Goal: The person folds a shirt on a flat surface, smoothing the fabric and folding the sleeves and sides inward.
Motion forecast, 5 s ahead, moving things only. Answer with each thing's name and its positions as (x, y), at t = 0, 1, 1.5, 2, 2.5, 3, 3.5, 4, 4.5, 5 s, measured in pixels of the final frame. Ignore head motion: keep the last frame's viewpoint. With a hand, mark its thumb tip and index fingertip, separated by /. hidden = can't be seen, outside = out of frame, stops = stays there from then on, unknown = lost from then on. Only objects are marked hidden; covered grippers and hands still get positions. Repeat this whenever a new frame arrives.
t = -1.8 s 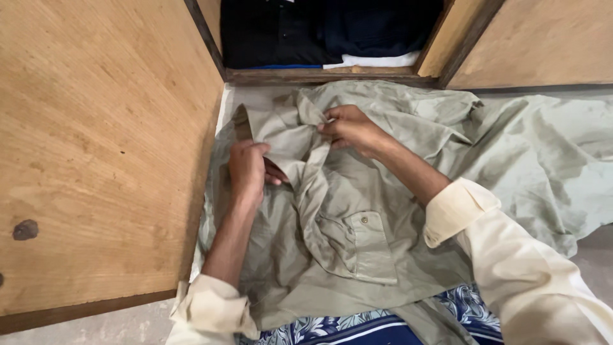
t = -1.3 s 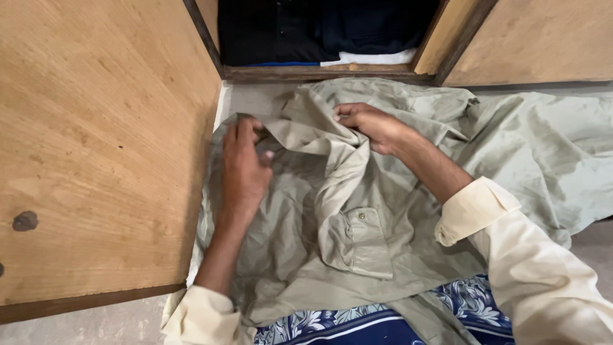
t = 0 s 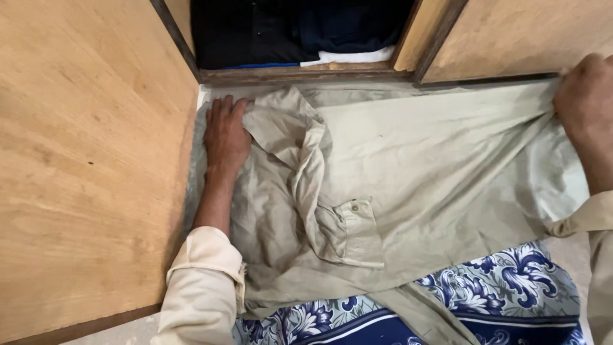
light olive-green shirt: (393, 182) (373, 177) (381, 207) (380, 207) (386, 186) (395, 170) stops
left hand: (236, 128)/(244, 102) (187, 113)/(194, 96) (220, 231)/(228, 215) (226, 160)/(229, 156) (236, 139)/(231, 131) (221, 119)/(229, 92) (217, 94)/(223, 83) (263, 108)/(250, 136) (270, 130)/(260, 133) (240, 144)/(238, 139)
right hand: (573, 85)/(579, 86) (498, 78)/(500, 72) (507, 166)/(496, 155) (375, 141)/(375, 125) (420, 99)/(424, 98) (436, 99)/(428, 93) (399, 119)/(390, 96) (381, 125)/(372, 98) (371, 134)/(364, 104) (369, 134)/(363, 103)

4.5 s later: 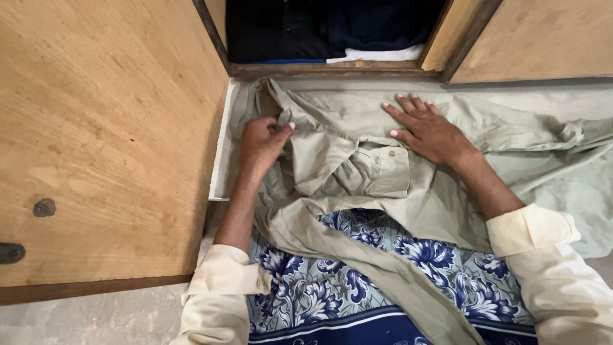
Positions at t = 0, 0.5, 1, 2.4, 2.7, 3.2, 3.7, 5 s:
light olive-green shirt: (417, 168) (416, 167) (403, 169) (417, 176) (416, 178) (409, 176) (390, 179) (371, 178)
left hand: (291, 127)/(282, 131) (263, 141)/(260, 136) (263, 155)/(260, 141) (284, 120)/(295, 107) (339, 123)/(327, 92) (329, 122)/(319, 92) (296, 117)/(287, 91) (268, 146)/(259, 109)
right hand: (391, 133)/(385, 103) (389, 134)/(384, 102) (336, 126)/(333, 98) (361, 124)/(356, 99) (361, 126)/(355, 100) (360, 128)/(357, 100) (331, 135)/(326, 106) (323, 131)/(317, 109)

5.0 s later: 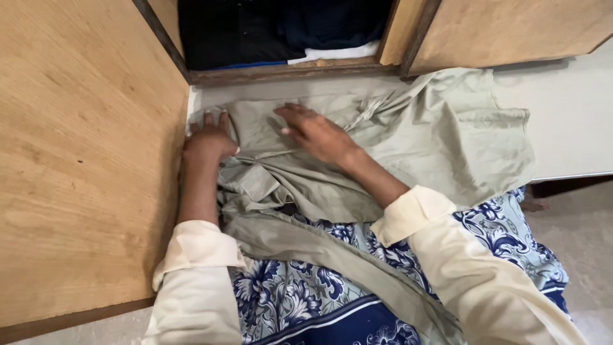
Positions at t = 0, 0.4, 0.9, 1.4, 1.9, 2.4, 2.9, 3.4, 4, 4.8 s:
light olive-green shirt: (340, 174) (343, 164) (329, 161) (326, 160) (323, 152) (324, 152) (328, 152) (332, 152) (328, 153) (335, 155)
left hand: (233, 150)/(222, 113) (301, 129)/(287, 104) (258, 136)/(251, 104) (285, 131)/(271, 99) (287, 133)/(274, 100) (284, 131)/(275, 100) (282, 129)/(276, 99) (283, 130)/(275, 98) (286, 131)/(276, 100) (313, 135)/(301, 96)
right hand: (286, 132)/(278, 110) (376, 113)/(357, 96) (356, 107)/(346, 101) (353, 107)/(340, 94) (366, 85)/(357, 77) (419, 87)/(415, 71) (463, 79)/(459, 75) (472, 76)/(462, 79) (415, 183)/(415, 161) (459, 130)/(464, 121)

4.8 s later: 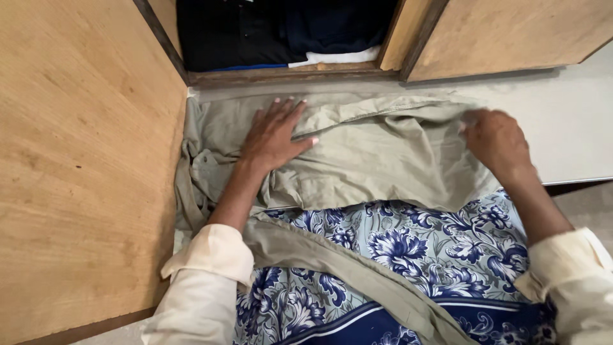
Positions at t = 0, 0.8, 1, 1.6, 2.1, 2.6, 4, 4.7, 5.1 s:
left hand: (314, 139)/(301, 99) (308, 113)/(310, 98) (299, 106)/(304, 102) (315, 139)/(324, 117) (308, 142)/(318, 132) (302, 147)/(301, 103) (316, 86)/(312, 84) (276, 111)/(270, 107) (279, 97)/(273, 94)
right hand: (457, 133)/(462, 125) (486, 130)/(499, 92) (450, 125)/(455, 93) (501, 120)/(503, 114) (493, 104)/(509, 90) (500, 100)/(503, 91) (475, 89)/(493, 92) (429, 116)/(456, 109) (443, 108)/(464, 113)

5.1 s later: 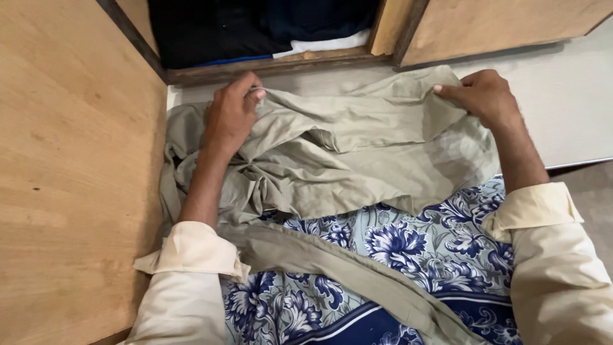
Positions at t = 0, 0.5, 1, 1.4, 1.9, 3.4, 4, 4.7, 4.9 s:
light olive-green shirt: (328, 160) (331, 150) (336, 149) (341, 150) (343, 151) (339, 152) (339, 153) (342, 151) (344, 153)
left hand: (263, 92)/(256, 89) (268, 80)/(265, 81) (300, 127)/(295, 103) (278, 138)/(290, 123) (271, 148)/(288, 130) (292, 121)/(281, 90) stops
right hand: (440, 92)/(462, 96) (486, 40)/(475, 46) (480, 58)/(491, 39) (495, 80)/(521, 61) (496, 92)/(518, 65) (485, 92)/(507, 102) (491, 73)/(504, 67) (442, 93)/(453, 72) (448, 94)/(458, 71)

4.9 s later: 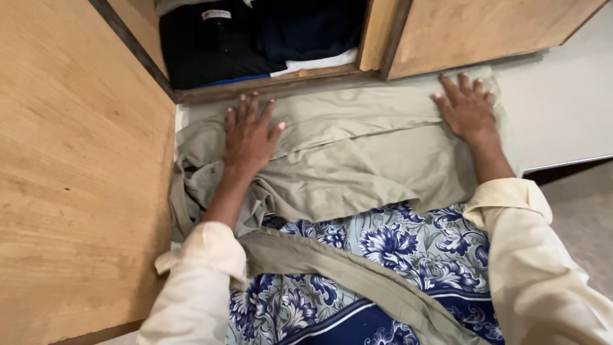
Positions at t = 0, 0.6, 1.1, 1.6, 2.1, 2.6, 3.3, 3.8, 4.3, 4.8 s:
light olive-green shirt: (340, 155) (353, 163) (359, 166) (360, 163) (356, 165) (353, 168) (357, 155) (355, 154) (351, 160) (345, 166)
left hand: (288, 126)/(274, 99) (278, 164)/(251, 132) (243, 189)/(219, 163) (216, 171)/(207, 151) (259, 168)/(228, 131) (240, 163)/(227, 157) (229, 145)/(209, 121) (195, 146)/(187, 125) (216, 176)/(211, 174) (195, 159)/(202, 146)
right hand: (436, 95)/(445, 74) (472, 93)/(483, 71) (485, 86)/(496, 62) (438, 99)/(435, 87) (385, 115)/(384, 88) (407, 116)/(406, 90) (423, 108)/(425, 82) (417, 102)/(425, 76) (290, 218)/(281, 187) (367, 169)/(351, 164)

